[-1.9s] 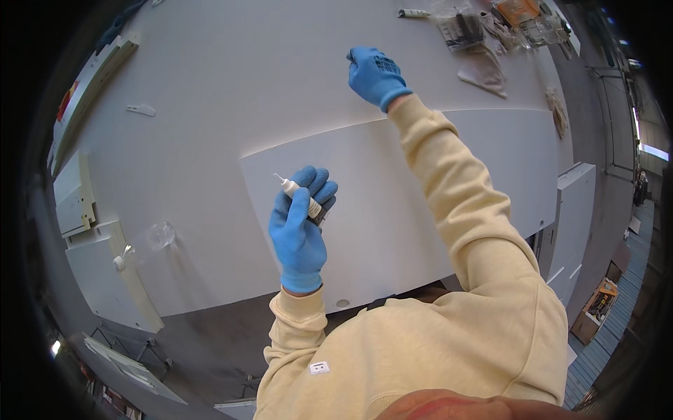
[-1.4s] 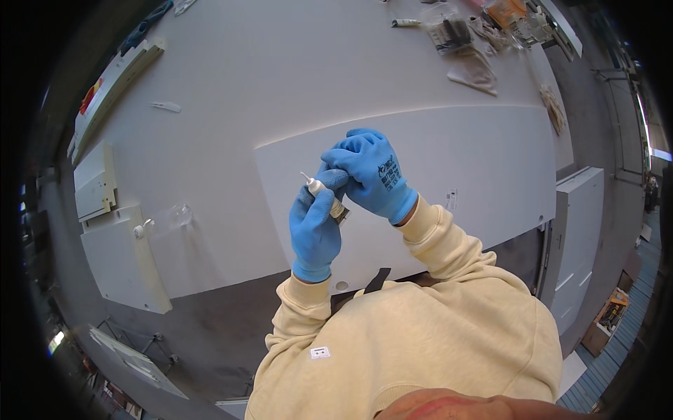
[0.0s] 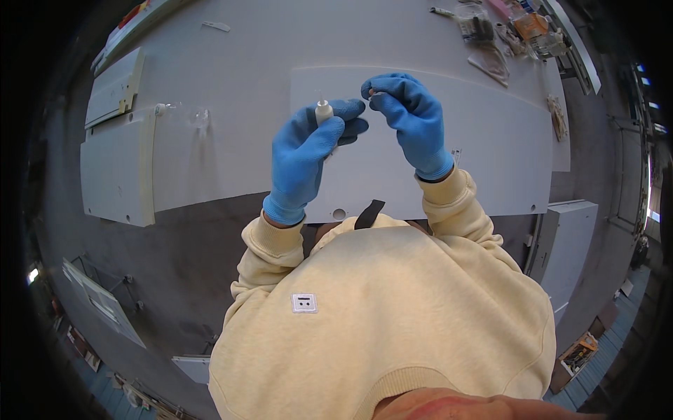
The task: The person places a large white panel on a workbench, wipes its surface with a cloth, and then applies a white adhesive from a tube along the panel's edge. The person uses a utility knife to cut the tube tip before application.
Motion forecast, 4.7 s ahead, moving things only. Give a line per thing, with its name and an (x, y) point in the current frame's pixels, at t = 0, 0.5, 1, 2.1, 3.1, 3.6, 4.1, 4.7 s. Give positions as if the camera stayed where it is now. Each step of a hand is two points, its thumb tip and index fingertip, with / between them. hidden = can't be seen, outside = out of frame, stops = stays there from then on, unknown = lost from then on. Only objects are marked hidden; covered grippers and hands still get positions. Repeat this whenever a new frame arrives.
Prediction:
white adhesive tube with black end: (325, 118) (335, 129) (338, 131) (337, 139) (345, 108) (348, 65) (336, 59) (312, 60)
small tube cap: (371, 92) (362, 95) (360, 100) (350, 103) (365, 90) (363, 56) hidden hidden
left hand: (335, 119)/(345, 104) (347, 135)/(343, 123) (346, 138)/(345, 122) (334, 118)/(353, 122) (326, 119)/(335, 126) (269, 96)/(260, 91) stops
right hand: (376, 99)/(368, 91) (375, 94)/(356, 87) (371, 97)/(351, 95) (354, 114)/(338, 107) (335, 113)/(335, 103) (343, 71)/(339, 65) (332, 59)/(334, 62) (312, 54)/(306, 54)

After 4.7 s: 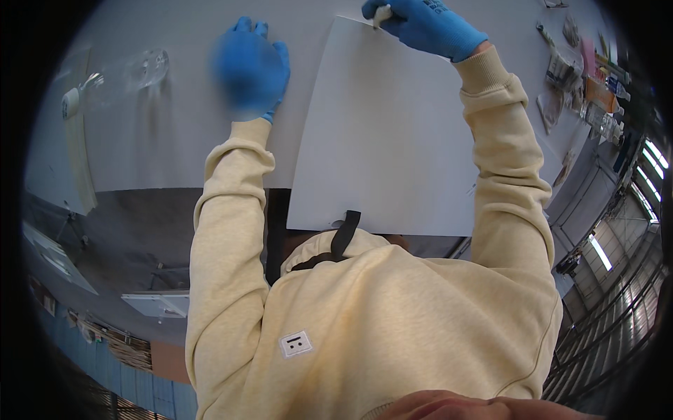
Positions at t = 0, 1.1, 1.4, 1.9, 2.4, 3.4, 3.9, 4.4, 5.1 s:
white adhesive tube with black end: (382, 15) (507, 91) (533, 125) (557, 125) (547, 109) (564, 124) (566, 118) hidden hidden
small tube cap: hidden (533, 120) (551, 147) (566, 138) (557, 116) (570, 136) (574, 130) hidden hidden
left hand: (283, 39)/(270, 23) (279, 39)/(268, 22) (271, 37)/(259, 24) (524, 109)/(540, 98) (523, 108)/(534, 92) (526, 106)/(535, 88) (542, 69)/(562, 65) (529, 47)/(553, 52) (534, 51)/(556, 55)
right hand: (387, 6)/(376, 1) (516, 98)/(512, 93) (540, 126)/(536, 122) (559, 120)/(556, 118) (546, 106)/(541, 105) (566, 124)/(563, 120) (572, 123)/(567, 114) (585, 57)/(582, 57) (561, 51)/(562, 52)

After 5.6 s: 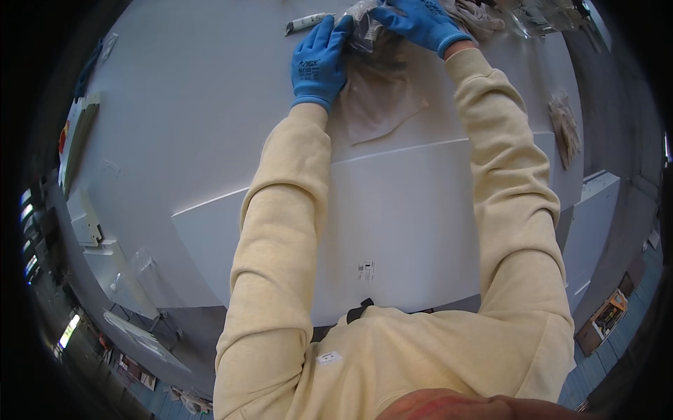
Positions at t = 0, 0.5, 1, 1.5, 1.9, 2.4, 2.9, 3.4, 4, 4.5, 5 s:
large white panel with printed film on one side: (376, 231) (376, 231) (376, 231) (353, 223) (360, 225) (367, 222) (364, 222) (373, 230) (362, 209) (379, 272) (384, 291)
clear plastic bag of dark tubes: (373, 31) (409, 11) (411, 8) (411, 8) hidden hidden hidden hidden hidden hidden hidden
left hand: (335, 48)/(351, 20) (297, 148)/(279, 117) (244, 306)/(235, 310) (240, 294)/(242, 291) (239, 292)/(241, 289) (227, 292)/(236, 288) (206, 281)/(220, 286) (202, 293)/(203, 299) (145, 303)/(143, 282) unknown
right hand: (374, 10)/(378, 3) outside (428, 116)/(446, 93) (402, 232)/(419, 210) (435, 272)/(457, 259) (504, 241)/(522, 239) (542, 191)/(538, 198) (570, 198)/(560, 206) (599, 163)/(588, 143) (587, 170)/(578, 152) (579, 166)/(573, 151)

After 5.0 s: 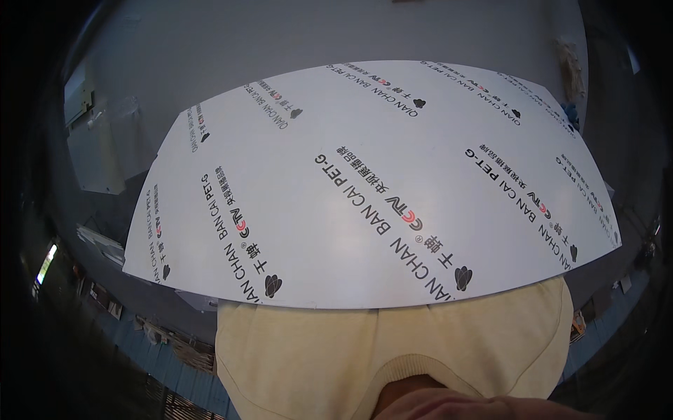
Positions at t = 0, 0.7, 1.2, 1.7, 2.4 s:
large white panel with printed film on one side: (368, 178) (348, 179) (364, 154) (387, 143) (452, 104)
right hand: (575, 92)/(571, 83) (547, 119)/(554, 110) (507, 238)/(514, 219) (518, 242)/(499, 242) (588, 88)/(600, 79)

